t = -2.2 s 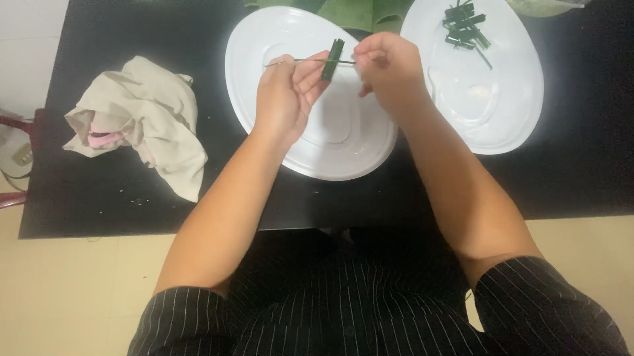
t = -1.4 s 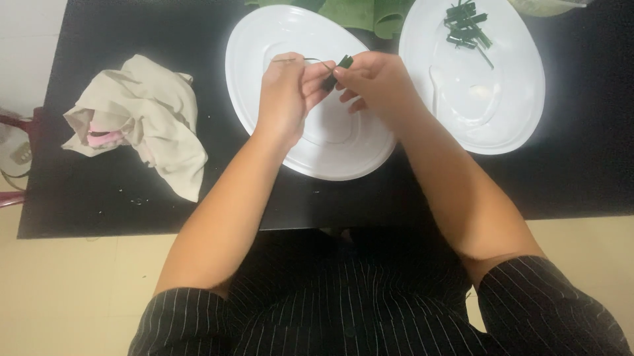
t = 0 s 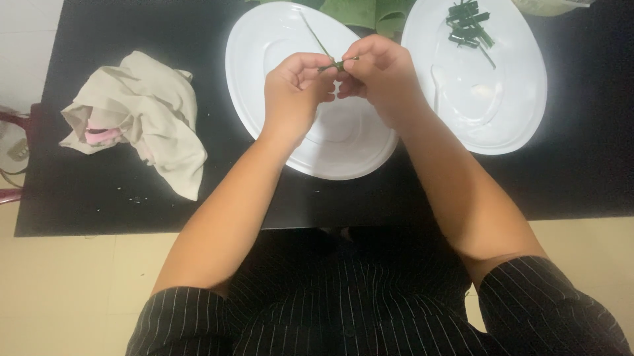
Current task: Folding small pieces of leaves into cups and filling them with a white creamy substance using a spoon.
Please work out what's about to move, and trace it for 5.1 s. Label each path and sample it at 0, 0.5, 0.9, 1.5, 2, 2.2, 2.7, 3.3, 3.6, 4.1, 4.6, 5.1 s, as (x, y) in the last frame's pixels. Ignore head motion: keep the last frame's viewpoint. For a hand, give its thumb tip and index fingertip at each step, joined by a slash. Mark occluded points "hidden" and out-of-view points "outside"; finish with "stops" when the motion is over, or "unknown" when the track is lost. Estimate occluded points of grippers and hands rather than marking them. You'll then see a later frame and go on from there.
rolled green leaf with thin tie strip: (339, 66) (336, 66) (335, 69) (332, 70) (329, 66) (328, 68) (342, 99) (329, 99) stops
left hand: (332, 71)/(332, 66) (329, 67)/(331, 56) (325, 71)/(335, 74) (319, 61)/(325, 67) (314, 55)/(319, 60) (312, 55)/(318, 60) (337, 96)/(333, 109) (316, 102)/(315, 117) (323, 100)/(314, 107) (315, 99)/(299, 107) (319, 97)/(321, 115) (318, 102)/(306, 109)
right hand: (347, 62)/(348, 64) (343, 62)/(345, 67) (339, 65)/(341, 69) (333, 80)/(331, 66) (328, 82)/(319, 77) (329, 81)/(330, 88) (349, 86)/(346, 90) (334, 101)/(338, 105) (334, 104)/(337, 106) (324, 102)/(341, 97) (328, 93)/(335, 93) (326, 86)/(331, 92)

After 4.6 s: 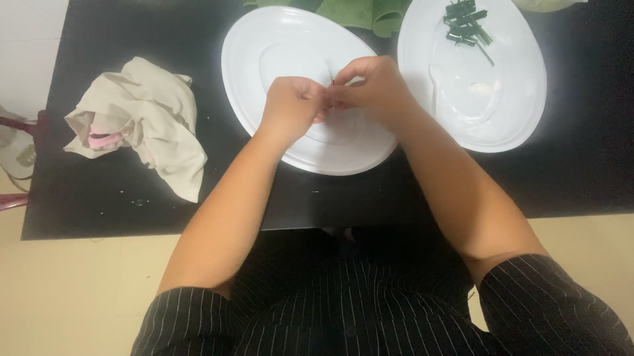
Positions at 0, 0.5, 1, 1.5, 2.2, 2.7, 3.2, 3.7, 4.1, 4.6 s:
left hand: (318, 97)/(319, 116) (317, 102)/(304, 110) (319, 92)/(329, 98) (323, 87)/(326, 96) (321, 96)/(332, 96) (327, 91)/(330, 98) (330, 97)/(328, 100) (312, 89)/(325, 83) (316, 82)/(328, 86) (322, 84)/(331, 90)
right hand: (326, 93)/(334, 93) (324, 87)/(329, 92) (329, 91)/(329, 92) (329, 89)/(328, 95) (325, 100)/(339, 95) (327, 99)/(337, 93) (330, 104)/(332, 107) (334, 88)/(332, 90) (330, 77)/(334, 81) (338, 79)/(338, 83)

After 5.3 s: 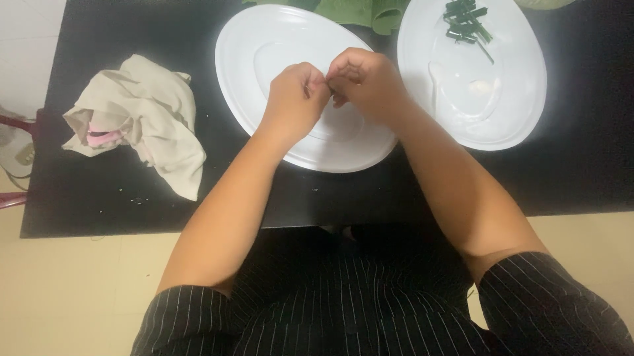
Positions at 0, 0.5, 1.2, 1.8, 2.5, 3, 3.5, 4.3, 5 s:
rolled green leaf with thin tie strip: (332, 91) (329, 96) (330, 89) (326, 70) (338, 64) (342, 58) (332, 57) (373, 26) (476, 15)
left hand: (316, 86)/(318, 97) (315, 75)/(322, 92) (319, 74)/(314, 89) (306, 70)/(308, 83) (310, 65)/(312, 79) (309, 65)/(314, 79) (299, 64)/(301, 74) (322, 54)/(325, 61) (321, 59)/(323, 66)
right hand: (334, 81)/(332, 83) (331, 75)/(332, 78) (328, 72)/(321, 71) (341, 57)/(337, 58) (356, 52)/(350, 50) (362, 48)/(355, 48) (350, 47)/(341, 53) (370, 42)/(379, 42) (499, 18)/(492, 16)

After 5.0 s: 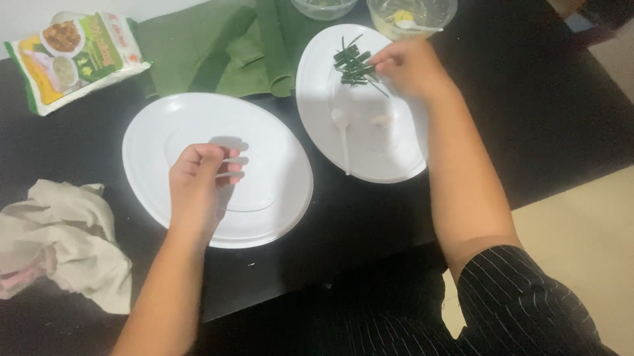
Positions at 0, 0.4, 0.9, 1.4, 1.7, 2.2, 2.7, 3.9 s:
small square leaf piece: (245, 50) (245, 50) (245, 50) (245, 50) (245, 50) (245, 50) (247, 53) (228, 143)
left hand: (219, 150)/(222, 156) (218, 153)/(221, 156) (231, 162)/(234, 157) (225, 160)/(234, 156) (175, 145)/(204, 145) (175, 146)/(203, 146) (177, 147)/(207, 147) (209, 148)/(214, 128)
right hand: (378, 66)/(372, 65) (379, 71)/(372, 75) (381, 61)/(372, 62) (266, 51)/(254, 62) (253, 61)/(259, 75) (263, 48)/(259, 72) (257, 59)/(257, 67) (256, 103)/(271, 100)

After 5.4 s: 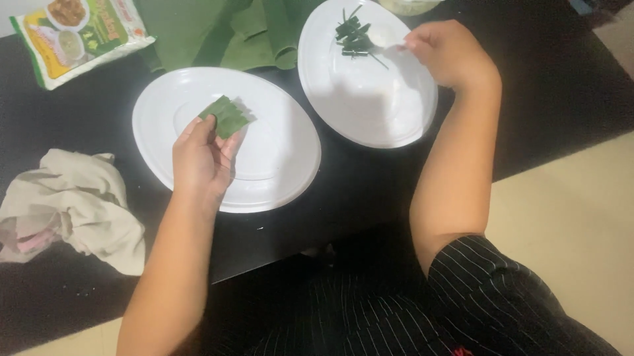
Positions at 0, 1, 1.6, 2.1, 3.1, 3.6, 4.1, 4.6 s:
small square leaf piece: (224, 117) (221, 125) (226, 128) (239, 146) (238, 150) (244, 143) (252, 139) (217, 118)
white plastic spoon: (389, 42) (377, 93) (372, 100) (376, 99) (379, 83) (350, 22) outside outside
left hand: (212, 118)/(218, 113) (211, 123)/(220, 111) (217, 124)/(226, 109) (235, 132)/(217, 112) (224, 127)/(220, 108) (244, 142)/(250, 137) (249, 146)/(257, 136) (215, 132)/(201, 105)
right hand: (411, 42)/(406, 53) (388, 99)/(397, 120) (368, 95)/(383, 123) (385, 108)/(392, 128) (397, 92)/(403, 97) outside outside outside

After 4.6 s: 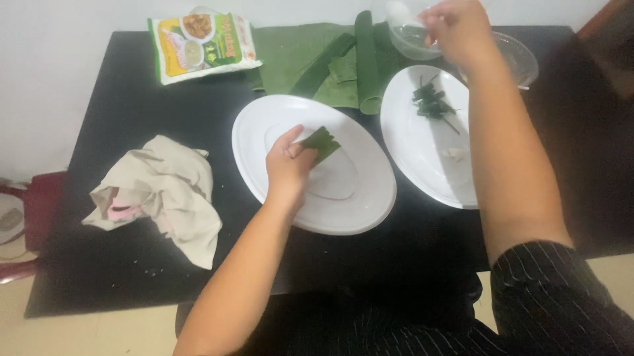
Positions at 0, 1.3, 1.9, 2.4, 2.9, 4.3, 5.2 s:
small square leaf piece: (319, 144) (299, 131) (305, 133) (320, 141) stops
white plastic spoon: (406, 18) (330, 138) (329, 142) (330, 136) (333, 137) stops
left hand: (309, 155)/(298, 128) (288, 139)/(295, 121) (294, 141)/(303, 123) (286, 135)/(315, 126) (277, 132)/(315, 124) (279, 135)/(316, 126) (298, 134)/(315, 123)
right hand: (431, 16)/(419, 27) (351, 133)/(371, 151) (363, 135)/(374, 159) (374, 139)/(354, 147) (386, 146)/(368, 157) (376, 143)/(367, 159) (364, 142)/(357, 149)

